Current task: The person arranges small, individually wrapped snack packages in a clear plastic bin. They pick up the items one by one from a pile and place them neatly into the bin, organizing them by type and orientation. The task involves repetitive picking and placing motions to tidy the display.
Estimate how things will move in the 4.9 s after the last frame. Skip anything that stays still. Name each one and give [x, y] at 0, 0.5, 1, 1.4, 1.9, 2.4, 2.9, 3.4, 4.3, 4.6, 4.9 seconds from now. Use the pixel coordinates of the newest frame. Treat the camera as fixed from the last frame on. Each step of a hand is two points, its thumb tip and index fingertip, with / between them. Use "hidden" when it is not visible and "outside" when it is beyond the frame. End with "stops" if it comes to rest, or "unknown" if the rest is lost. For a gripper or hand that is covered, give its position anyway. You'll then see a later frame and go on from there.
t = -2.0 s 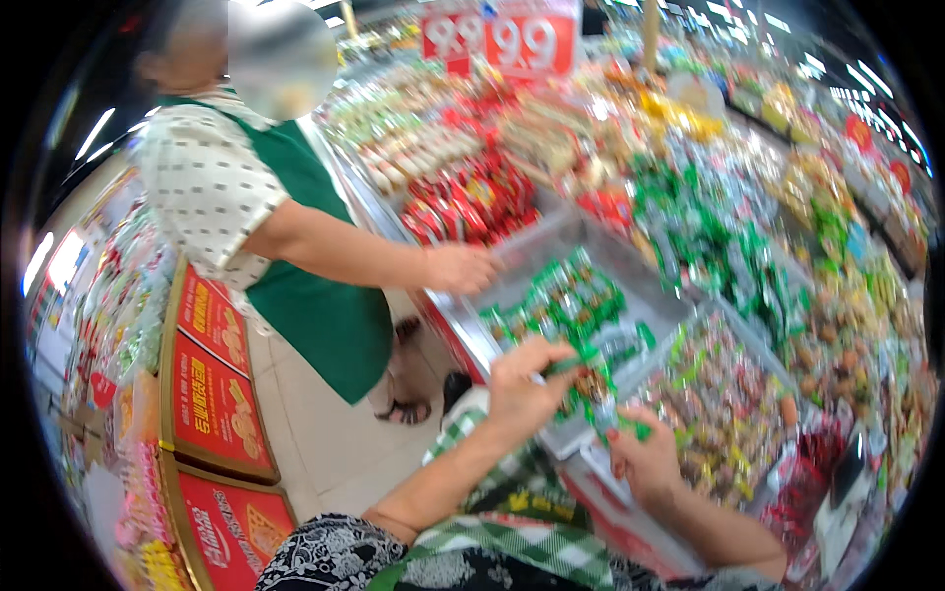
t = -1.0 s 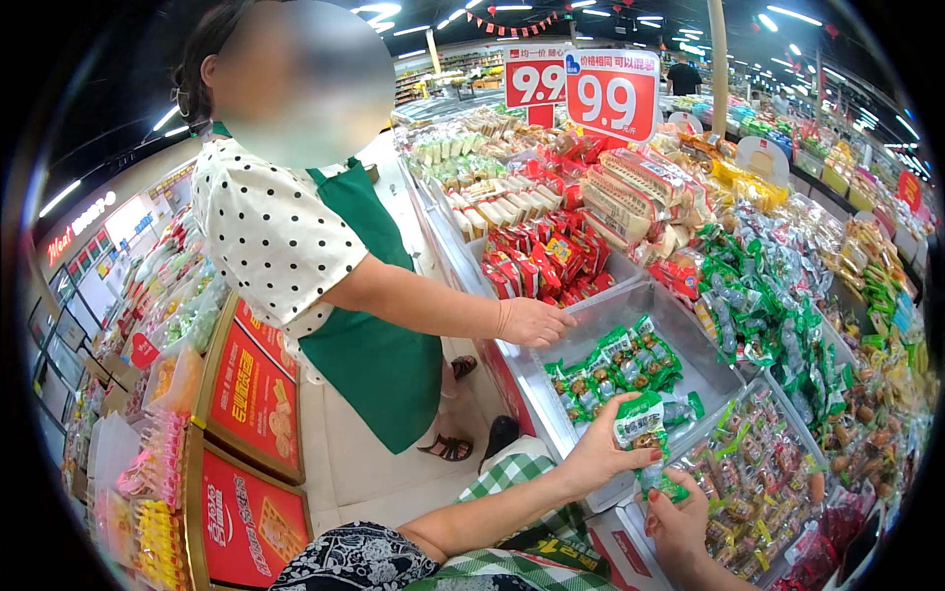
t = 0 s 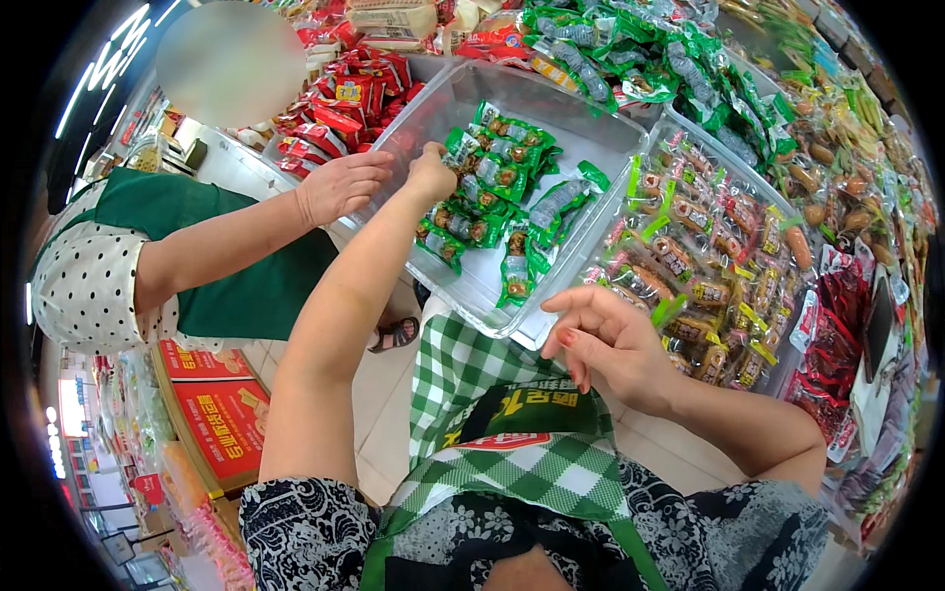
green snack packet: [560, 204] [560, 204] [576, 195] [575, 195] [575, 193] [571, 195] [535, 164] [532, 276] [449, 211] hidden hidden
left hand: [446, 180]/[439, 151] [450, 176]/[449, 154] [565, 214]/[563, 191] [570, 212]/[570, 201] [569, 217]/[571, 199] [567, 216]/[568, 195] [547, 158]/[558, 142] [543, 232]/[555, 240] [424, 192]/[415, 169] [452, 204]/[466, 185] [464, 262]/[485, 245]
right hand: [568, 332]/[547, 307] [567, 337]/[546, 311] [578, 327]/[567, 302] [586, 324]/[575, 296] [584, 322]/[576, 294] [583, 332]/[570, 304] [581, 310]/[566, 277] [575, 315]/[569, 299] [565, 340]/[544, 322] [569, 346]/[545, 324] [566, 348]/[544, 325]

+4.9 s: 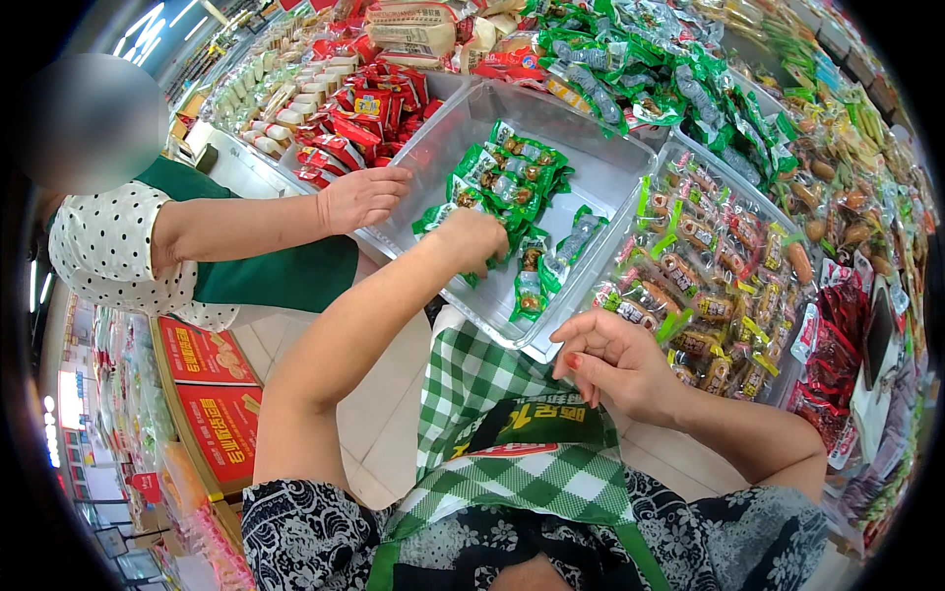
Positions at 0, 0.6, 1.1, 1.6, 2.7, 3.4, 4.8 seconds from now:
green snack packet: [574, 241] [574, 241] [582, 227] [573, 225] [475, 193] [464, 199] hidden
left hand: [476, 277]/[497, 261] [483, 246]/[498, 233] [566, 276]/[570, 240] [570, 260]/[581, 225] [486, 176]/[501, 146] [452, 184]/[450, 162] [503, 232]/[530, 223]
right hand: [577, 360]/[557, 338] [576, 361]/[554, 340] [576, 365]/[554, 343] [571, 359]/[555, 339] [505, 144]/[520, 116] [498, 196]/[510, 196] [522, 151]/[520, 133]

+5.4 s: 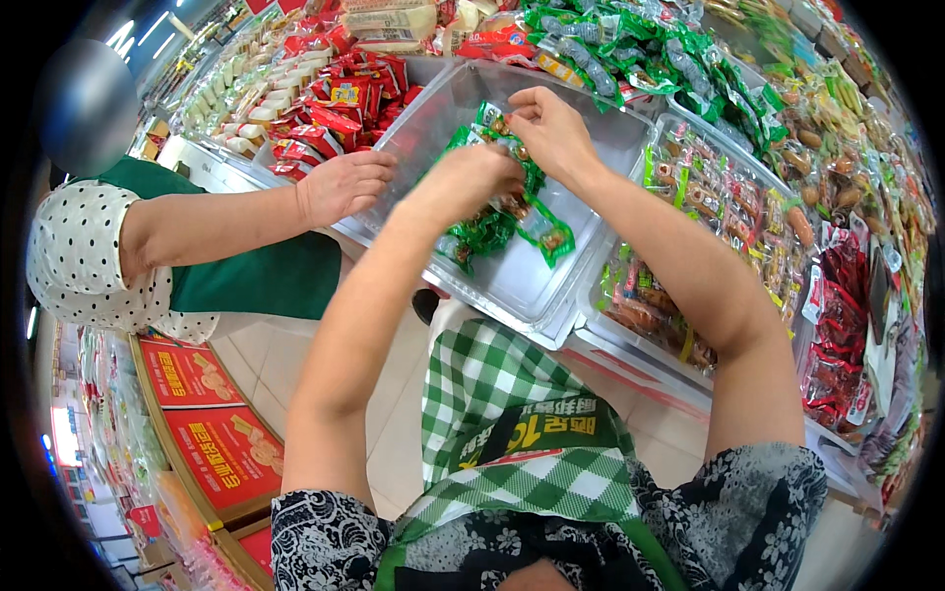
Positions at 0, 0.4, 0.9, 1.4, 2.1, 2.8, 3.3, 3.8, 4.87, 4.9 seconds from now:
green snack packet: [536, 222] [462, 210] [482, 210] hidden hidden hidden hidden hidden hidden hidden
green snack packet: hidden hidden hidden hidden hidden hidden [626, 36] [529, 77] [544, 87] [546, 88]
left hand: [510, 191]/[517, 183] [415, 201]/[425, 201] [452, 247]/[451, 226] [532, 139]/[517, 139] [541, 129]/[533, 124] [534, 122]/[529, 99] [516, 97]/[505, 69] [494, 65]/[499, 59] [456, 94]/[414, 71] [470, 96]/[431, 69]
right hand: [511, 120]/[517, 103] [493, 140]/[499, 130] [486, 153]/[493, 144] [536, 54]/[539, 39] [705, 292]/[697, 250] [647, 76]/[663, 51] [621, 39]/[635, 43] [576, 81]/[571, 76] [589, 80]/[576, 75] [589, 81]/[576, 75]

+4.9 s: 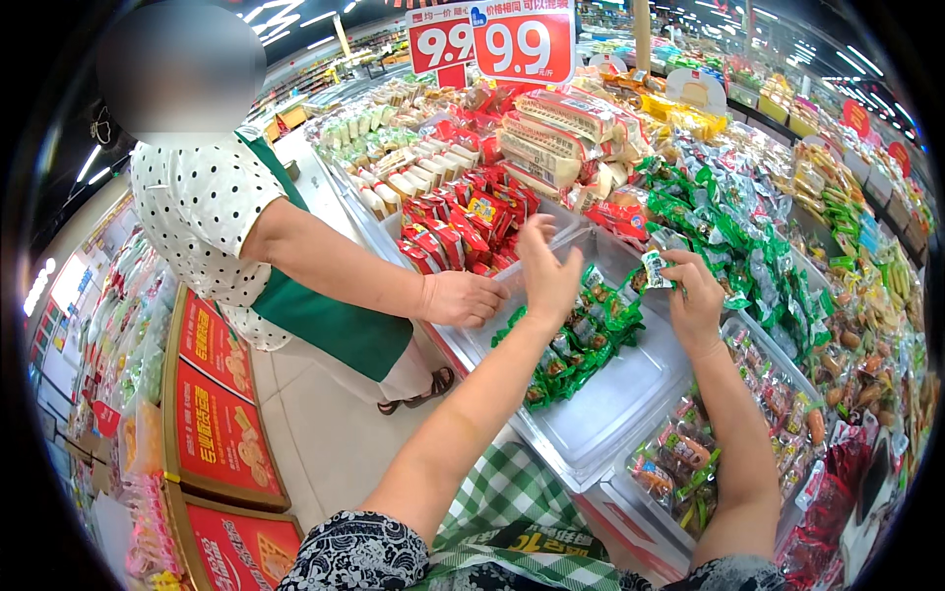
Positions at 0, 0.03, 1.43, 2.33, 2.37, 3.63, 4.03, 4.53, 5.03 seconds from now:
green snack packet: [644, 276] [645, 277] [638, 277] [641, 278] [643, 275] [604, 277] [604, 265] [612, 296] [605, 290]
left hand: [573, 255]/[547, 223] [583, 261]/[561, 226] [547, 239]/[508, 206] [594, 270]/[574, 236] [593, 270]/[573, 239] [620, 278]/[613, 276] [582, 240]/[568, 231] [609, 325]/[598, 285] [598, 337]/[597, 294]
right hand: [679, 278]/[671, 273] [679, 279]/[671, 274] [678, 277]/[667, 267] [675, 275]/[666, 269] [674, 275]/[665, 269] [622, 314]/[632, 311] [638, 288]/[641, 288] [634, 313]/[634, 308] [625, 296]/[622, 280]

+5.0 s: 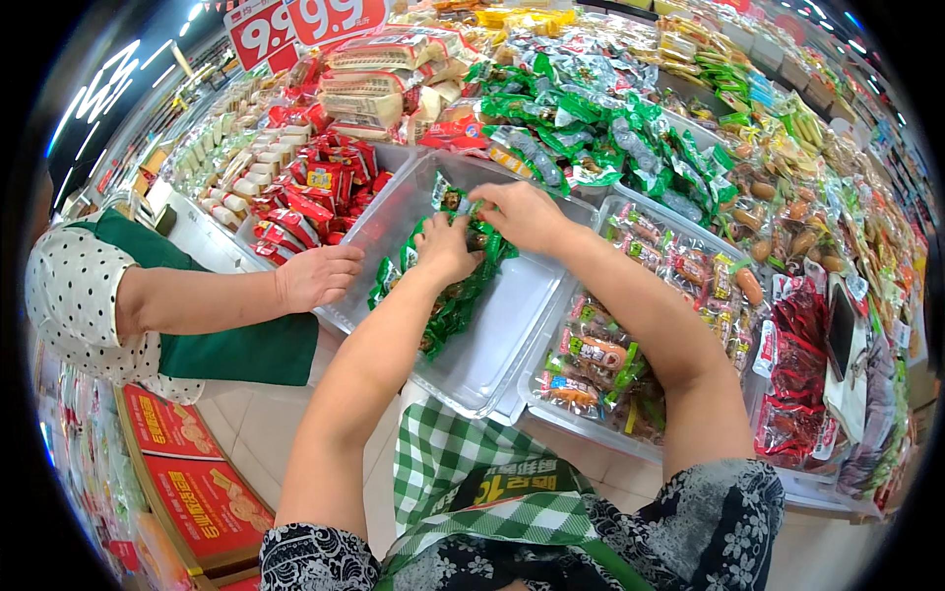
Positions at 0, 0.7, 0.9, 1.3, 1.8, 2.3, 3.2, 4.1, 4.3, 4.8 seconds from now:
green snack packet: hidden [513, 155] [477, 171] [480, 178] [455, 184] [453, 198] [461, 216] [477, 218] hidden hidden
left hand: [479, 260]/[464, 217] [492, 202]/[475, 185] [491, 184]/[472, 182] [467, 179]/[465, 192] [424, 179]/[445, 179] [406, 187]/[419, 185] [430, 205]/[417, 195] [462, 236]/[454, 203] [465, 225]/[456, 194] [481, 197]/[467, 173]
right hand: [485, 211]/[478, 196] [535, 176]/[526, 149] [512, 174]/[495, 156] [515, 192]/[491, 165] [478, 223]/[478, 183] [483, 229]/[476, 212] [485, 237]/[479, 216] [549, 137]/[535, 108] [604, 116]/[598, 79] [598, 96]/[605, 84]

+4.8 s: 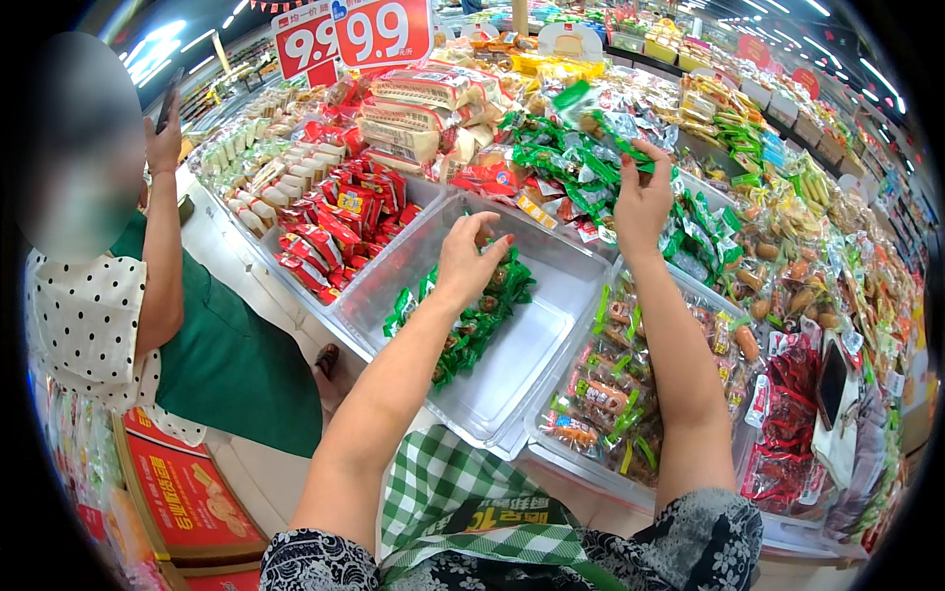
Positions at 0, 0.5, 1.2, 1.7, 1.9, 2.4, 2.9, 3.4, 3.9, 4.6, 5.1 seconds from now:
green snack packet: [602, 126] [478, 226] [477, 248] [482, 265] [481, 267] [494, 265] hidden hidden hidden hidden hidden
green snack packet: hidden hidden hidden hidden hidden hidden [617, 196] [566, 211] [531, 242] [478, 233] [477, 275]
left hand: [505, 242]/[494, 217] [467, 212]/[469, 208] [450, 241]/[448, 232] [459, 267]/[462, 228] [459, 271]/[474, 252] [466, 273]/[475, 237] [488, 262]/[487, 229] [521, 263]/[511, 218] [525, 258]/[522, 207] [443, 203]/[480, 205] [442, 254]/[439, 226]
right hand: [624, 157]/[630, 145] [517, 233]/[511, 224] [513, 271]/[507, 264] [499, 298]/[490, 274] [497, 297]/[494, 291] [548, 229]/[538, 209] [626, 225]/[627, 223] [609, 206]/[594, 185] [537, 217]/[527, 208] [501, 269]/[507, 277] [505, 293]/[502, 286]

